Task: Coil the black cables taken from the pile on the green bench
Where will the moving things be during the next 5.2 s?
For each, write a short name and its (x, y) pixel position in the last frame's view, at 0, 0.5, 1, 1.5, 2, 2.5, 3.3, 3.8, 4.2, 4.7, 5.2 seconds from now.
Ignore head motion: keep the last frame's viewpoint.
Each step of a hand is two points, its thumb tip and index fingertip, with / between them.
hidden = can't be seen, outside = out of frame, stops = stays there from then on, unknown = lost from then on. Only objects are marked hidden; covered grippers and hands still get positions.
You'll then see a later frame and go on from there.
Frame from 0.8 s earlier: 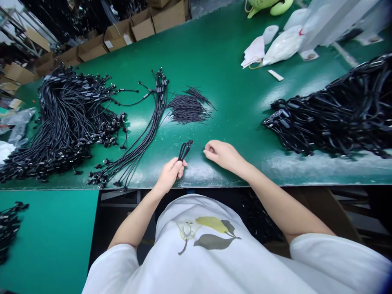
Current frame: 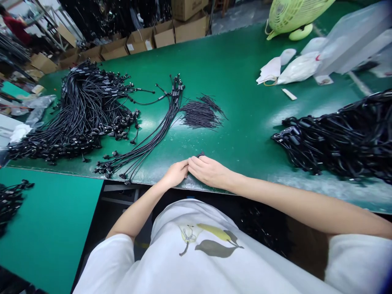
black cable with connectors: (192, 162) (195, 167) (187, 154) (193, 152) (191, 156) (187, 155) (200, 157) (193, 156) (191, 151) (193, 153) (195, 159)
left hand: (191, 167)/(192, 172) (196, 173)/(196, 174) (180, 149)/(193, 160) (185, 160)/(195, 179) (189, 158)/(194, 150) (194, 157)/(195, 157) (204, 160)/(204, 162) (195, 153)/(196, 160) (197, 155)/(196, 156) (197, 156)/(197, 154) (199, 158)/(201, 159)
right hand: (193, 170)/(191, 167) (196, 171)/(199, 176) (192, 151)/(194, 160) (194, 154)/(197, 162) (193, 158)/(194, 165) (207, 151)/(203, 149) (205, 153)/(197, 142) (206, 156)/(193, 155) (195, 151)/(195, 144) (204, 150)/(201, 145) (201, 156)/(190, 149)

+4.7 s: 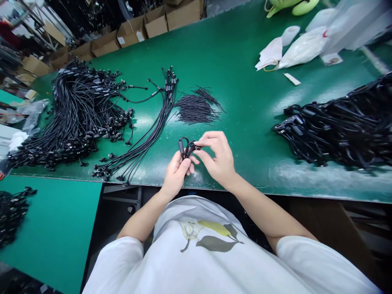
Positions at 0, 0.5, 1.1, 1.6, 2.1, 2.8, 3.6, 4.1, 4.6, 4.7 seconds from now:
black cable with connectors: (186, 154) (188, 160) (190, 155) (191, 148) (222, 140) outside hidden hidden hidden hidden
black cable with connectors: hidden hidden hidden hidden hidden hidden (150, 133) (124, 136) (141, 103) (133, 113)
left hand: (190, 156)/(191, 154) (192, 158)/(195, 158) (194, 160)/(195, 157) (191, 152)/(193, 158) (202, 164)/(205, 159) (146, 149)/(144, 140) (141, 144)/(143, 145) (108, 156)/(116, 153) (94, 157)/(104, 159) (113, 151)/(123, 153)
right hand: (196, 150)/(194, 145) (193, 157)/(181, 150) (193, 153)/(186, 144) (195, 144)/(193, 131) (239, 147)/(230, 138) outside (158, 148)/(155, 145) (136, 128)/(130, 117) unknown

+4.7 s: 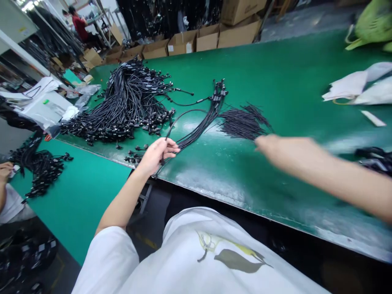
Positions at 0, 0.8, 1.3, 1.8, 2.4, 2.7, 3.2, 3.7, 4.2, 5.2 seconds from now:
black cable with connectors: (196, 111) (198, 136) (194, 139) (225, 165) (226, 164) (228, 167) (236, 168) (236, 180) (242, 186) (234, 165)
left hand: (169, 141)/(174, 145) (184, 139)/(191, 137) (162, 138)/(168, 141) (224, 170)/(226, 176) (220, 162)/(225, 166) (224, 157)/(226, 166) (233, 170)/(232, 174) (240, 182)/(239, 189) (246, 179)/(247, 192) (237, 167)/(233, 177)
right hand: (257, 145)/(262, 152) (256, 169)/(252, 170) (294, 143)/(287, 145) (238, 162)/(237, 163) (245, 151)/(237, 162) (241, 154)/(236, 163) (260, 149)/(246, 164) (241, 149)/(236, 152) (252, 144)/(242, 157) (281, 130)/(280, 132)

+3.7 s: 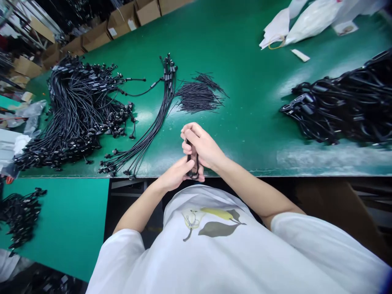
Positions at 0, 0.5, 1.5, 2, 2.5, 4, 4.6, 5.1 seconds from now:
black cable with connectors: (192, 159) (197, 163) (190, 144) (189, 142) (194, 141) (186, 148) (182, 146) (181, 141)
thin black twist tie: hidden hidden (224, 91) (219, 112) (192, 147) (186, 145) (182, 145) (181, 144)
left hand: (196, 159)/(201, 164) (199, 155)/(205, 165) (191, 146)/(194, 155) (190, 142)/(196, 146) (193, 145)/(196, 139) (182, 151)/(194, 153) (190, 155)/(190, 142) (194, 149)/(194, 140)
right hand: (184, 129)/(186, 133) (190, 122)/(190, 136) (227, 94)/(228, 97) (231, 114)/(228, 112) (198, 151)/(197, 153) (186, 139)/(194, 147) (183, 144)/(189, 151) (198, 135)/(200, 133)

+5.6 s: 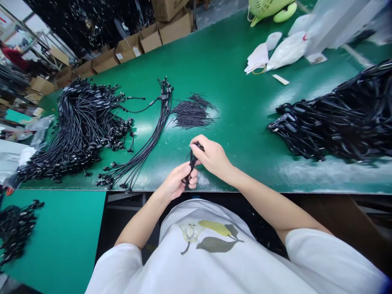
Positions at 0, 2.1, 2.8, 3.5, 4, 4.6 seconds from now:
black cable with connectors: hidden (151, 141) (116, 133) (119, 118) (162, 163) (168, 164)
left hand: (193, 166)/(200, 164) (126, 166)/(127, 165) (98, 164)/(102, 161) (110, 168)/(119, 170) (139, 173)/(151, 175) (169, 172)/(176, 170)
right hand: (192, 145)/(190, 147) (214, 133)/(209, 134) (135, 105)/(135, 108) (186, 114)/(191, 116) (177, 139)/(184, 135) (175, 171)/(179, 173)

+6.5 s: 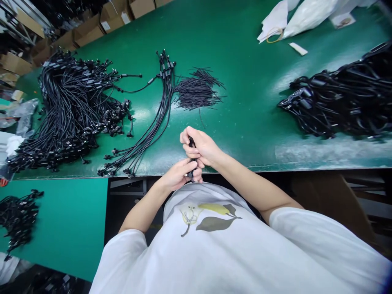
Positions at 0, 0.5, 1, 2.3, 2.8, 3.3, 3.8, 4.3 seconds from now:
black cable with connectors: (192, 160) (195, 160) (192, 150) (170, 143) (189, 145) (190, 150) (186, 147) (196, 165)
left hand: (198, 161)/(200, 167) (197, 161)/(202, 164) (191, 150)/(193, 155) (176, 140)/(177, 143) (191, 149)/(191, 150) (190, 147)/(195, 155) (188, 147)/(192, 153) (197, 164)/(194, 173)
right hand: (185, 125)/(188, 141) (188, 123)/(191, 140) (193, 121)/(189, 131) (180, 152)/(179, 152) (185, 141)/(184, 124) (186, 132)/(187, 133) (186, 132)/(186, 130) (198, 165)/(206, 163)

